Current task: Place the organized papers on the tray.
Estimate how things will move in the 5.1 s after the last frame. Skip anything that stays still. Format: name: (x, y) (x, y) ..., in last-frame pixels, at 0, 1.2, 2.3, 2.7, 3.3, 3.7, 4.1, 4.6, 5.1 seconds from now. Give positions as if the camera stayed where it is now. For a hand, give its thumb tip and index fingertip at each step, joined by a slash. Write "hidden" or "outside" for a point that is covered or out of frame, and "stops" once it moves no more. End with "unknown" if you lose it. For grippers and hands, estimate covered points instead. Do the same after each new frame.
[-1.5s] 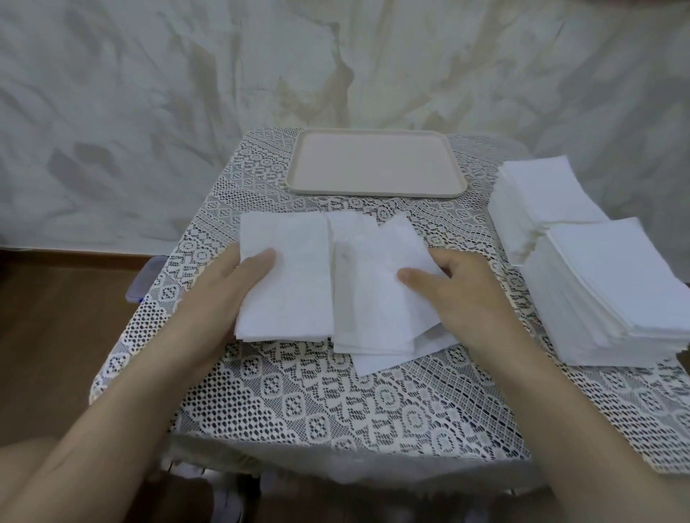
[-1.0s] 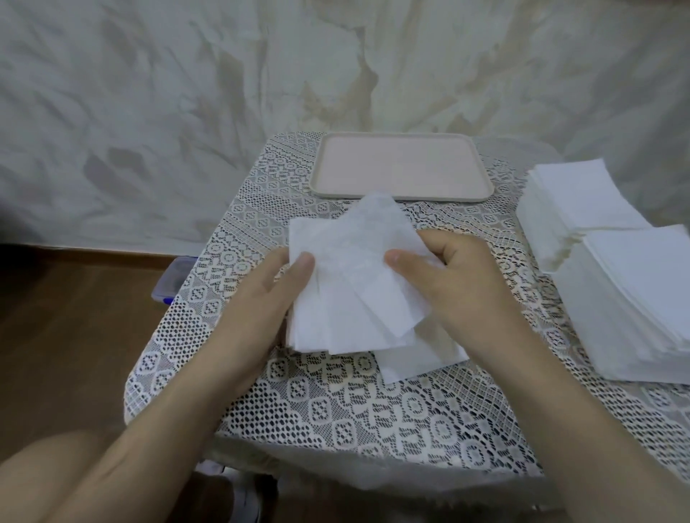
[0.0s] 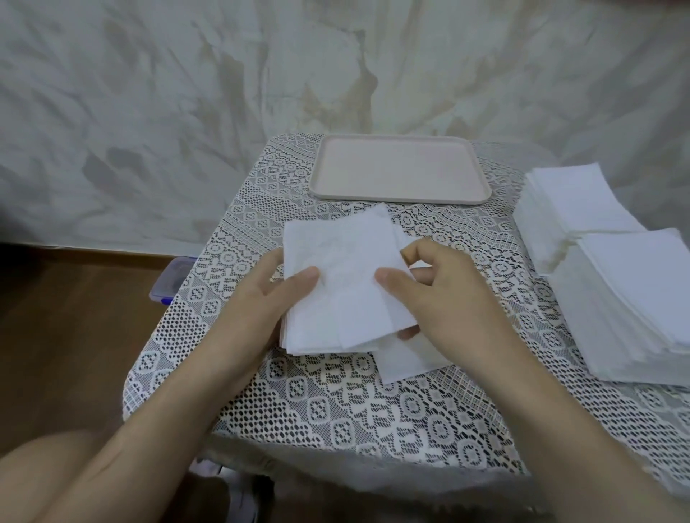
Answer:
stack of white paper napkins: (326, 289) (301, 274) (306, 276) (314, 265) (317, 277) (332, 285) (335, 286) (339, 287) (342, 286)
white paper napkins: hidden (410, 302) (422, 296) (432, 281) (412, 260) (354, 286) (361, 287) (348, 288) (348, 284)
left hand: (311, 273)/(316, 247) (293, 269)/(302, 250) (298, 269)/(305, 251) (306, 260)/(312, 239) (306, 257)/(310, 239) (319, 267)/(321, 244) (318, 265)/(322, 243) (312, 263)/(323, 241) (311, 262)/(324, 239)
right hand: (380, 270)/(392, 278) (421, 293)/(436, 296) (435, 284)/(452, 298) (451, 269)/(453, 273) (426, 259)/(421, 238) (370, 274)/(377, 253) (376, 274)/(379, 282) (384, 271)/(389, 280) (382, 273)/(394, 279)

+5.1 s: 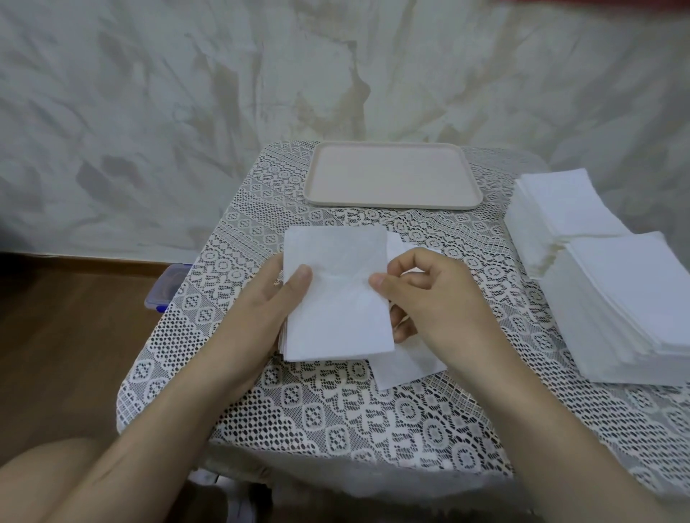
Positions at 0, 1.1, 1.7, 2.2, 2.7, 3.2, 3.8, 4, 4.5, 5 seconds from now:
stack of white paper napkins: (335, 293) (299, 284) (305, 283) (306, 284) (309, 286) (306, 284) (321, 289) (321, 292) (326, 294) (335, 295)
white paper napkins: hidden (403, 301) (403, 302) (394, 308) (405, 302) (430, 287) (440, 276) (403, 280) (372, 278) (340, 294)
left hand: (304, 270)/(317, 247) (293, 274)/(301, 259) (298, 272)/(305, 258) (300, 272)/(308, 258) (304, 273)/(314, 259) (301, 274)/(309, 259) (306, 261)/(314, 256) (313, 257)/(317, 253) (320, 269)/(316, 255) (320, 268)/(319, 251)
right hand: (374, 280)/(386, 286) (418, 297)/(429, 303) (435, 287)/(437, 297) (415, 285)/(420, 288) (418, 296)/(429, 296) (443, 273)/(438, 279) (447, 261)/(441, 259) (409, 261)/(404, 260) (382, 257)/(384, 259) (349, 262)/(363, 283)

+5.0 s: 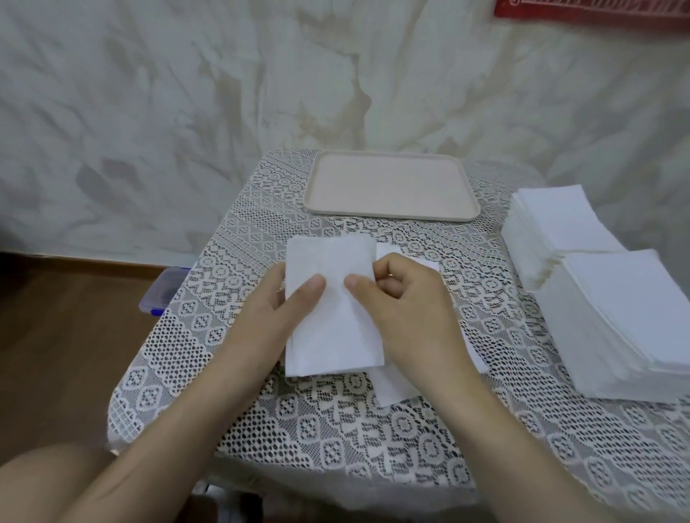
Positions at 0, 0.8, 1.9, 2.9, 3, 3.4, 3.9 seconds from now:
stack of white paper napkins: (333, 305) (301, 287) (297, 291) stops
white paper napkins: hidden (390, 300) (404, 311) (396, 315) (409, 318) (432, 331) (422, 327)
left hand: (319, 278)/(318, 261) (297, 273)/(301, 261) stops
right hand: (348, 273)/(361, 295) (370, 282)/(374, 301) (409, 294)/(424, 304) (387, 287)/(396, 282) (404, 288)/(413, 298) (440, 285)/(481, 323) (410, 307)/(419, 313)

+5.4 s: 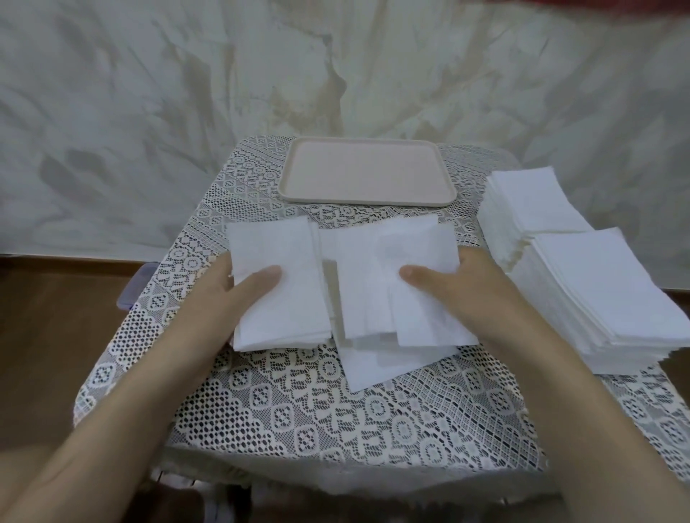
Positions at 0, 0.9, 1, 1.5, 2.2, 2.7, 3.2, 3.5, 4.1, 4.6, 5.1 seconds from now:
stack of white paper napkins: (279, 284) (278, 292) (274, 290) (276, 291) (286, 290) (275, 277) (247, 304) (243, 312) (246, 289) (295, 301) (307, 312)
white paper napkins: (404, 283) (335, 299) (340, 296) (320, 297) (302, 289) hidden hidden hidden hidden hidden hidden
left hand: (275, 267)/(272, 249) (274, 268)/(272, 243) (269, 269)/(268, 241) (273, 267)/(269, 243) (281, 265)/(270, 241) (234, 284)/(228, 236) (240, 358)/(234, 281) (229, 357)/(224, 265) (207, 269)/(214, 242) (278, 246)/(279, 239) (291, 263)/(302, 251)
right hand: (402, 265)/(404, 268) (323, 268)/(324, 275) (338, 264)/(337, 270) (312, 267)/(317, 278) (305, 262)/(333, 271) (298, 301)/(311, 271) (237, 365)/(265, 276) (247, 363)/(276, 274) (267, 326)/(287, 280) (320, 280)/(312, 270) (321, 268)/(314, 271)

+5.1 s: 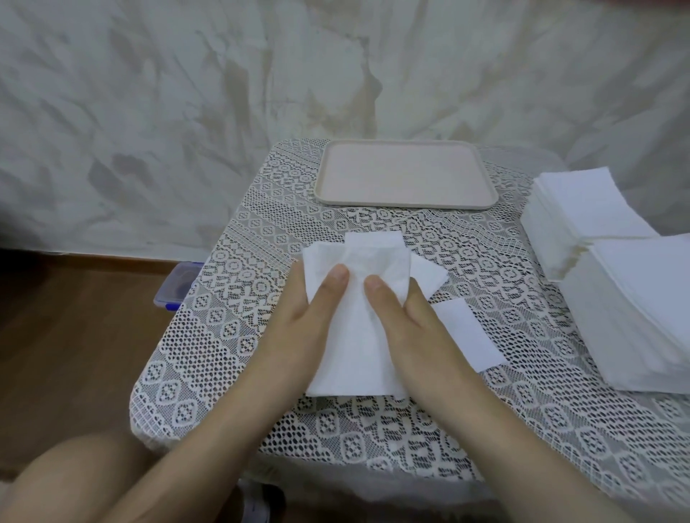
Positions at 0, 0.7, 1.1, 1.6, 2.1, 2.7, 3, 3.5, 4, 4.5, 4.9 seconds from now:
stack of white paper napkins: (356, 318) (312, 278) (313, 279) (315, 282) (313, 281) (312, 280) (308, 282) (301, 280) (302, 283) (304, 279) (300, 278)
white paper napkins: (374, 239) (374, 239) (384, 274) (390, 276) (438, 312) (448, 311) (440, 300) (447, 303) (433, 340) (436, 323) (387, 292)
left hand: (342, 268)/(349, 255) (309, 262)/(307, 255) (307, 263)/(309, 257) (312, 264)/(313, 256) (311, 267)/(313, 258) (310, 266)/(310, 255) (306, 267)/(307, 257) (297, 265)/(303, 258) (301, 268)/(306, 260) (286, 259)/(295, 247) (299, 256)/(295, 241)
right hand: (371, 273)/(363, 276) (396, 280)/(393, 290) (396, 280)/(410, 289) (396, 281)/(407, 289) (445, 306)/(447, 303) (463, 294)/(481, 310) (446, 281)/(470, 302) (452, 281)/(447, 285) (421, 326)/(427, 317) (431, 304)/(428, 307) (412, 279)/(402, 268)

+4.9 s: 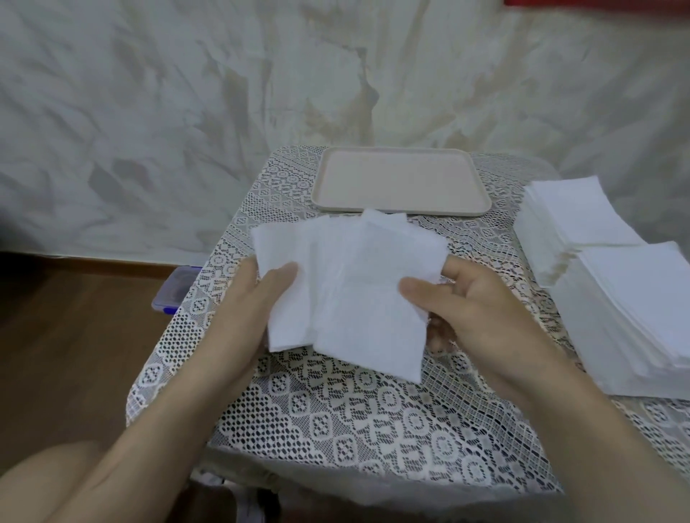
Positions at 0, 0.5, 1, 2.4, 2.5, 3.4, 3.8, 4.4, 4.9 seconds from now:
stack of white paper napkins: (294, 283) (320, 295) (331, 296) (332, 293) (307, 280) (292, 278) (297, 279) stops
white paper napkins: (377, 297) (348, 308) (361, 307) (335, 294) hidden hidden hidden hidden hidden
white paper napkins: (380, 285) (380, 285) (380, 285) (380, 285) (380, 285) (406, 309) (408, 312) (421, 301) (424, 289)
left hand: (293, 261)/(291, 246) (316, 269)/(314, 256) (314, 278)/(321, 257) (324, 294)/(315, 261) (302, 278)/(299, 262) (288, 274)/(285, 251) (292, 276)/(289, 254) (287, 275)/(295, 254) (290, 277)/(298, 254)
right hand: (403, 284)/(393, 273) (375, 294)/(365, 285) (384, 281)/(383, 290) (371, 269)/(382, 279) (393, 274)/(399, 281) (414, 284)/(412, 281) (417, 302)/(437, 295) (432, 283)/(434, 283) (441, 269)/(441, 270)

